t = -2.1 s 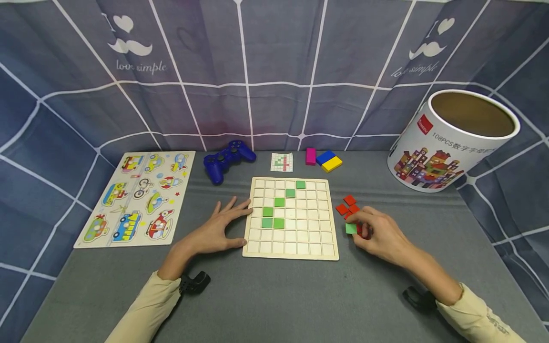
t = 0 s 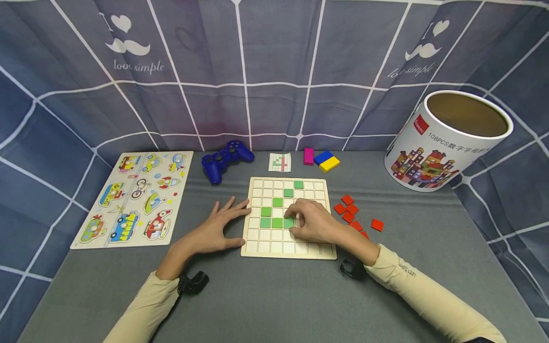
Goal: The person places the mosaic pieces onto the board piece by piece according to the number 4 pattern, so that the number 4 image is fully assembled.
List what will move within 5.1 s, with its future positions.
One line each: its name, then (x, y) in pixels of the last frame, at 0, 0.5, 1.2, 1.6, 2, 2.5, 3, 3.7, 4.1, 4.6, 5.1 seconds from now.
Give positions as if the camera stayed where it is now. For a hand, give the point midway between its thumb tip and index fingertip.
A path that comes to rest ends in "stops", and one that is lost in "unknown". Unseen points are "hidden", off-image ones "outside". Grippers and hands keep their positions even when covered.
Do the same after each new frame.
red square mosaic tile: (347, 200) (347, 200) (348, 199) (347, 196) (329, 195) (309, 194) (299, 194) stops
right hand: (288, 226) (310, 213) (345, 199) (344, 198) (326, 196) (307, 196) (297, 196) (308, 194) (337, 197) (355, 209) (349, 205)

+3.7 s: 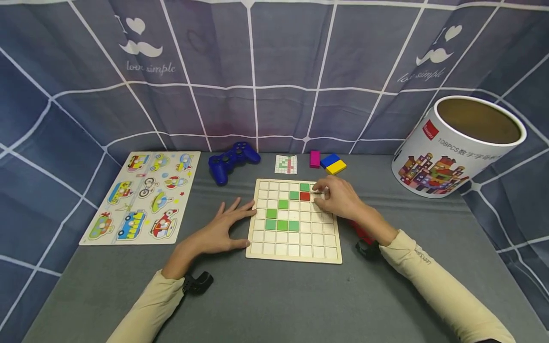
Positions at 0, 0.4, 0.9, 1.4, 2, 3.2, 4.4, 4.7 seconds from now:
red square mosaic tile: (358, 213) (358, 213) (358, 213) (356, 206) (328, 204) (305, 205) stops
red square mosaic tile: (346, 213) (346, 213) (346, 213) (346, 213) hidden hidden (344, 206) (335, 207)
right hand: (314, 196) (343, 201) (361, 213) (355, 209) (326, 207) (308, 207) (341, 210) (332, 211)

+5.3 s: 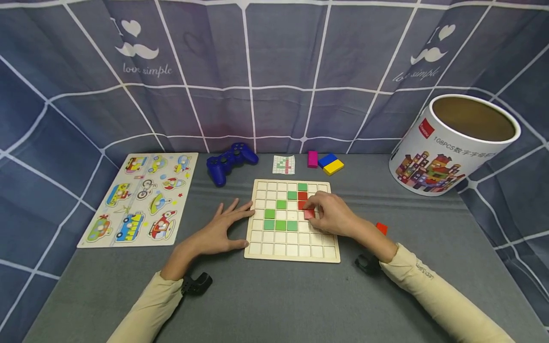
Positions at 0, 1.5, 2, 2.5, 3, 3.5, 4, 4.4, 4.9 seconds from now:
red square mosaic tile: (351, 220) (351, 220) (351, 218) (340, 217) (318, 222) (304, 226) stops
right hand: (307, 216) (345, 220) (351, 222) (337, 220) (317, 225) (305, 228) (313, 226) (336, 226) (356, 232)

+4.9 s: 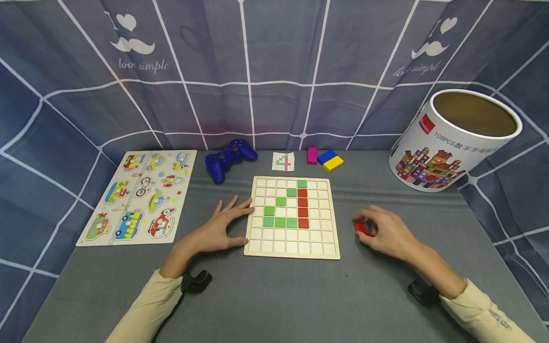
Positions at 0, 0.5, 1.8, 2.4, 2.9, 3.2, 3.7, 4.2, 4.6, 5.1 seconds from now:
red square mosaic tile: (359, 227) (357, 224) (312, 234) (304, 234) stops
red square mosaic tile: (367, 237) (367, 237) (367, 237) (367, 237) (367, 237) (367, 237) (367, 237) (371, 237) (356, 235) (321, 242)
right hand: (356, 229) (357, 227) (312, 238) (304, 237) (325, 240) (346, 242) (365, 241) (370, 241) (356, 238) (320, 246)

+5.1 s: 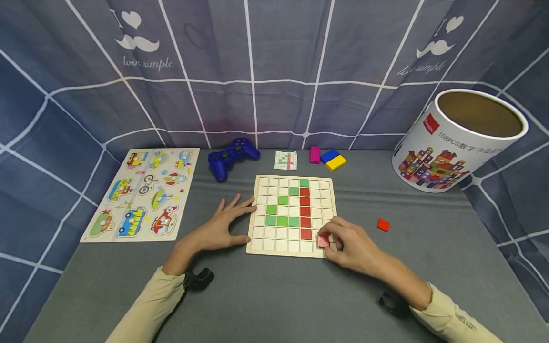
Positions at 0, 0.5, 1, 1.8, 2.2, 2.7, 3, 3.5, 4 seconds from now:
red square mosaic tile: (323, 241) (307, 245) stops
red square mosaic tile: (383, 225) (383, 225) (383, 225) (383, 225) (383, 225) (386, 222) (377, 221) (339, 221) (320, 222)
right hand: (322, 245) (307, 249) (306, 250) (365, 230) (379, 226) (383, 222) (374, 223) (336, 225) (317, 226)

